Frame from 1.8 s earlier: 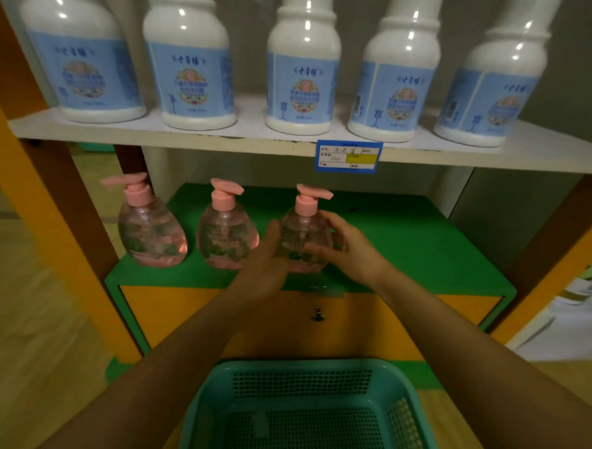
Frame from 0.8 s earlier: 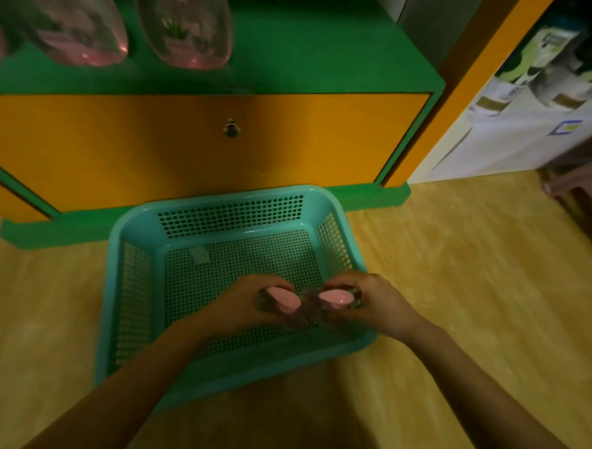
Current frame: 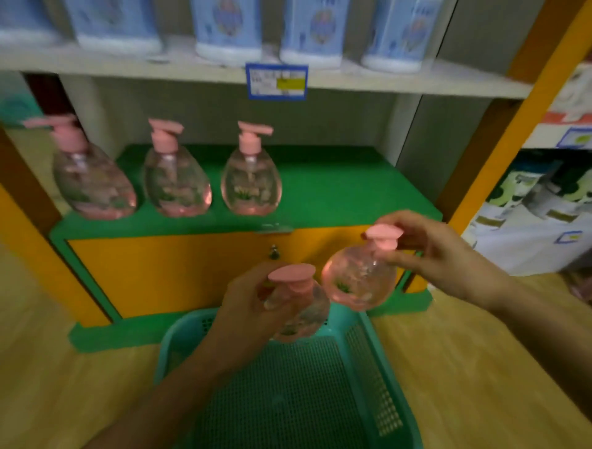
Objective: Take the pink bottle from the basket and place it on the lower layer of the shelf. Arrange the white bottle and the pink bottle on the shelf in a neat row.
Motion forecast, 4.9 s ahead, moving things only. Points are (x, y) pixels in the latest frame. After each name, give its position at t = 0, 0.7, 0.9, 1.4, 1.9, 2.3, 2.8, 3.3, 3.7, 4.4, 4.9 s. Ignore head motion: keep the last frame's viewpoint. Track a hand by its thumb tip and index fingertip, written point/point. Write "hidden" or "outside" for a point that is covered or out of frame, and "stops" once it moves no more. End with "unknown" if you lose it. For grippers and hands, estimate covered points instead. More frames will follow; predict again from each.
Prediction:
pink pump bottle: (362, 271) (323, 178) (315, 175) (313, 166) stops
pink pump bottle: (296, 304) (267, 220) (270, 213) (336, 218) (379, 182) (367, 181) (363, 187) stops
left hand: (310, 297)/(311, 269) (283, 193)/(287, 169) (286, 185)/(289, 158) (364, 190)/(373, 162) (364, 175)/(382, 171) (352, 175)/(366, 173) (349, 154)/(371, 142) outside unknown
right hand: (376, 254)/(363, 230) (326, 150)/(314, 132) (315, 149)/(303, 129) (362, 227)/(357, 188) (399, 183)/(397, 156) (382, 181)/(380, 155) (405, 178)/(395, 167) outside unknown

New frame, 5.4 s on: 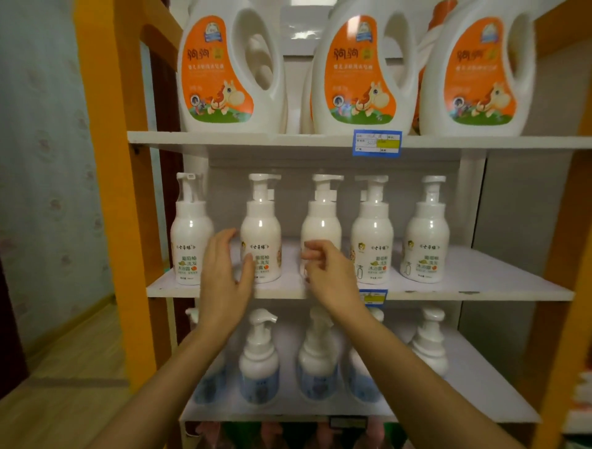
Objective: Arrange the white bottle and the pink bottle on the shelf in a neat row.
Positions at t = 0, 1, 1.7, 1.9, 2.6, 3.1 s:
left hand: (251, 251)/(237, 229) (307, 260)/(313, 241) (376, 255)/(373, 240) (368, 254)/(366, 254) (380, 255)/(381, 254) (422, 267)/(415, 225)
right hand: (311, 259)/(307, 243) (337, 266)/(332, 252) (392, 265)/(391, 244) (388, 262)/(382, 248) (401, 265)/(392, 249) (460, 254)/(449, 241)

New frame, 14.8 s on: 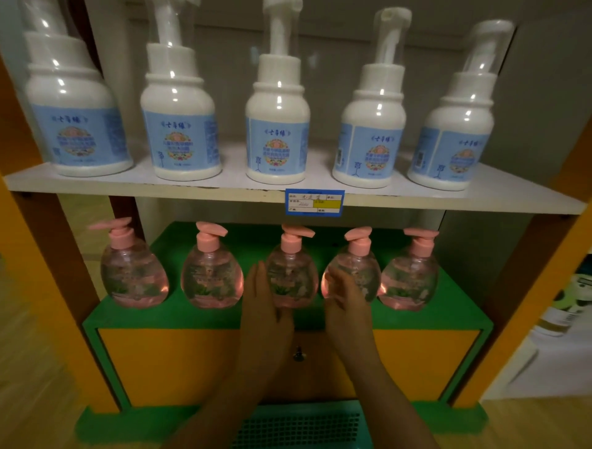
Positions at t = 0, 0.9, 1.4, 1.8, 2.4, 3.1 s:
pink pump bottle: (410, 276) (410, 276) (410, 276) (424, 273) (430, 272) (429, 274)
left hand: (283, 302)/(269, 260) (361, 297)/(344, 253) (381, 321)/(378, 266) (432, 293)/(401, 248) (442, 294)/(411, 250) (425, 304)/(416, 257)
right hand: (325, 294)/(319, 266) (370, 296)/(382, 260) (416, 298)/(407, 273) (423, 290)/(449, 260) (429, 295)/(454, 260) (434, 297)/(459, 267)

